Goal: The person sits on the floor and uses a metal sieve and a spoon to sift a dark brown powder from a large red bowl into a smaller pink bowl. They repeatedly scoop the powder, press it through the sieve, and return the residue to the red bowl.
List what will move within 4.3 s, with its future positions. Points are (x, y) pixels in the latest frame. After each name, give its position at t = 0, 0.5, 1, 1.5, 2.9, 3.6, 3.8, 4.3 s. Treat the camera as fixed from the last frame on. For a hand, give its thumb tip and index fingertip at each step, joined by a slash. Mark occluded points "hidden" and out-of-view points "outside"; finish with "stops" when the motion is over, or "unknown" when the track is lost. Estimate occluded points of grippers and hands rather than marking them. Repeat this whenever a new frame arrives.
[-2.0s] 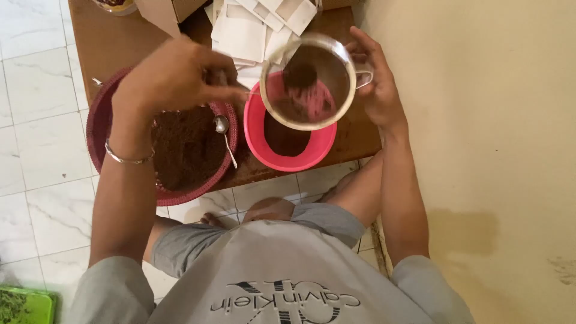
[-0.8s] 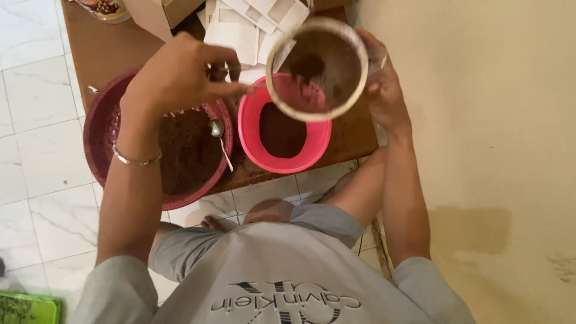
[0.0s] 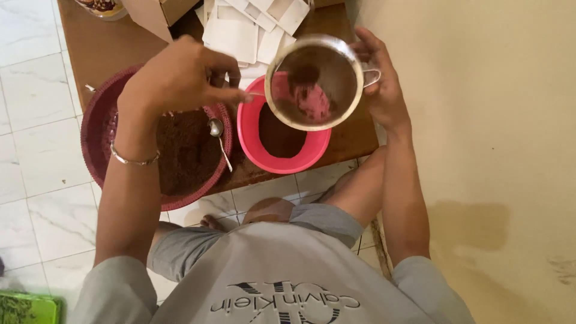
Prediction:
metal mesh sieve: (314, 83) (313, 82) (305, 70) (297, 88) (287, 85) (284, 82) stops
left hand: (242, 98)/(231, 86) (246, 102)/(225, 91) (230, 95)/(219, 82) (228, 110)/(223, 89) (224, 112)/(211, 91) (220, 106)/(208, 95) stops
right hand: (372, 91)/(356, 32) (368, 91)/(354, 33) (367, 89)/(350, 31) (359, 87)/(339, 28) (346, 84)/(332, 30) (344, 92)/(328, 37) (331, 79)/(329, 35) (348, 90)/(326, 41)

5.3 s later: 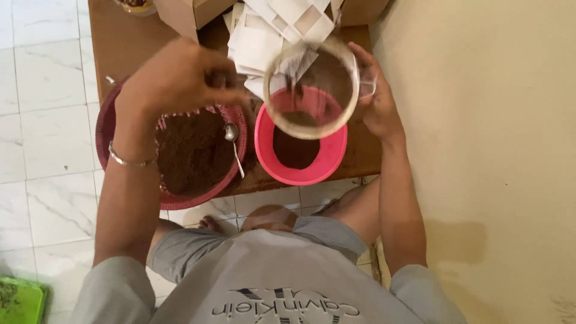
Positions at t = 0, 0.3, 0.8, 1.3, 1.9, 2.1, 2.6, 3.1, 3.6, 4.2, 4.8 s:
metal mesh sieve: (311, 88) (313, 85) (255, 106) (192, 133) (184, 145) (193, 149) (174, 152) (171, 152) (158, 141) (154, 130) (162, 126)
metal spoon: (235, 148) (235, 148) (235, 148) (235, 148) (224, 139) (229, 140) (205, 136) (212, 123) (189, 118) (167, 119) (131, 132)
left hand: (245, 100)/(229, 87) (248, 102)/(226, 88) (214, 150)/(199, 136) (194, 186)/(188, 184) (189, 191)/(186, 186) (193, 193)/(190, 186) (179, 193)/(181, 187) (175, 194)/(178, 187) (163, 189)/(163, 181) (165, 174)/(162, 170) (168, 173)/(169, 168)
right hand: (357, 96)/(350, 47) (364, 102)/(354, 50) (322, 125)/(308, 117) (260, 169)/(263, 175) (247, 153)/(251, 167) (246, 154)/(253, 168) (232, 141)/(244, 153) (236, 133)/(244, 138) (223, 135)/(223, 131) (211, 138)/(205, 134) (185, 145)/(176, 133)

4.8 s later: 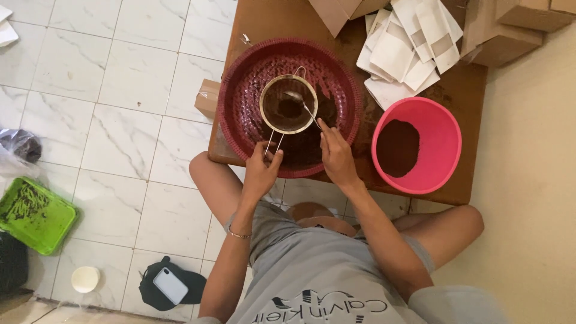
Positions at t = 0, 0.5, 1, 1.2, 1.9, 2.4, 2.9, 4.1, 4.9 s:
metal mesh sieve: (289, 104) (265, 108) (268, 125) (266, 123) (262, 115) stops
metal spoon: (305, 107) (333, 87) (338, 120) (336, 123) (336, 139) (327, 154) (325, 139) (322, 142) (316, 144)
left hand: (279, 153)/(275, 147) (257, 158)/(255, 153) (256, 174)/(256, 165) (254, 171)/(253, 164) (257, 164)/(253, 156) stops
right hand: (324, 133)/(316, 118) (339, 100)/(336, 88) (347, 143)/(342, 128) (346, 147)/(341, 130) (340, 163)/(341, 145) (325, 179)/(330, 176) (337, 157)/(333, 145) (329, 162)/(333, 171) (340, 158)/(326, 147)

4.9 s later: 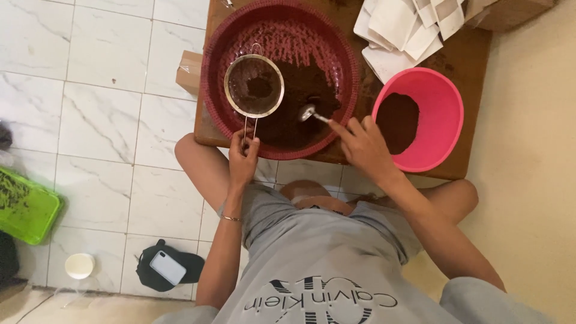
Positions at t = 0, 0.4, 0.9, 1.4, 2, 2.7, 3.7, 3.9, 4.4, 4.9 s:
metal mesh sieve: (254, 86) (241, 77) (246, 81) (245, 78) (243, 79) (243, 78) (243, 77) (243, 77) (244, 79) (251, 80)
metal spoon: (320, 118) (268, 133) (300, 137) (293, 139) (277, 141) (300, 135) (293, 141) (299, 136) (338, 108) (334, 107)
left hand: (255, 139)/(251, 131) (236, 132)/(243, 127) (241, 135)/(247, 130) (241, 133)/(246, 127) (241, 131)/(246, 126) (242, 132)/(246, 126) (247, 131)/(246, 124) (246, 131)/(245, 125) (249, 132)/(246, 125) (251, 134)/(249, 126)
right hand: (344, 133)/(329, 121) (289, 146)/(273, 134) (327, 143)/(312, 137) (316, 148)/(303, 142) (301, 156)/(283, 146) (336, 136)/(315, 138) (330, 140)/(310, 143) (338, 129)/(317, 134) (370, 102)/(356, 104) (361, 125)/(366, 129)

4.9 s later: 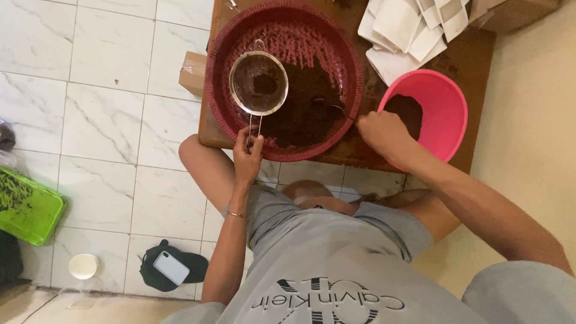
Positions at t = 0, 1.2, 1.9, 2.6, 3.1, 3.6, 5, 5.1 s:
metal spoon: (340, 109) (342, 124) (335, 103) (342, 103) (321, 104) (331, 104) (316, 81) (310, 85)
right hand: (368, 128)/(373, 132) (352, 141)/(346, 141) (346, 129)/(338, 119) (351, 127)/(347, 115) (323, 131)/(322, 115) (337, 125)/(335, 109) (329, 99)/(324, 89) (322, 98)/(315, 89)

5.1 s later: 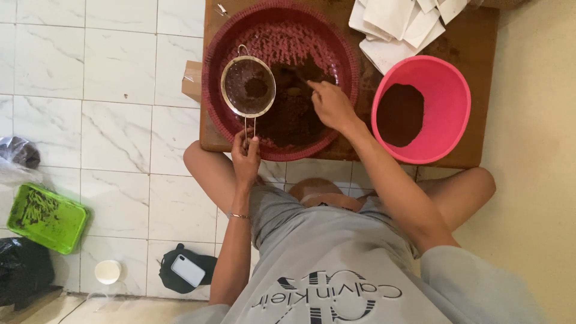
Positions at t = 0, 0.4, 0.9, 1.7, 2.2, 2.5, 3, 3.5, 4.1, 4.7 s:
metal mesh sieve: (248, 86) (241, 88) (242, 88) (231, 88) stops
metal spoon: (303, 79) (293, 92) (289, 85) (281, 100) (282, 104) (279, 110) (273, 111) (271, 122) (281, 126) (300, 123)
left hand: (254, 138)/(252, 130) (252, 139)/(249, 131) (251, 138)/(251, 130) (242, 139)/(245, 132) (241, 138)/(245, 131) (237, 139)/(244, 131) stops
right hand: (316, 92)/(309, 83) (315, 108)/(303, 97) (309, 105)/(298, 91) (304, 117)/(290, 107) (311, 114)/(298, 109) (307, 120)/(292, 113) (295, 124)/(284, 116) (296, 128)/(281, 121) (312, 123)/(295, 121) (334, 110)/(314, 113)

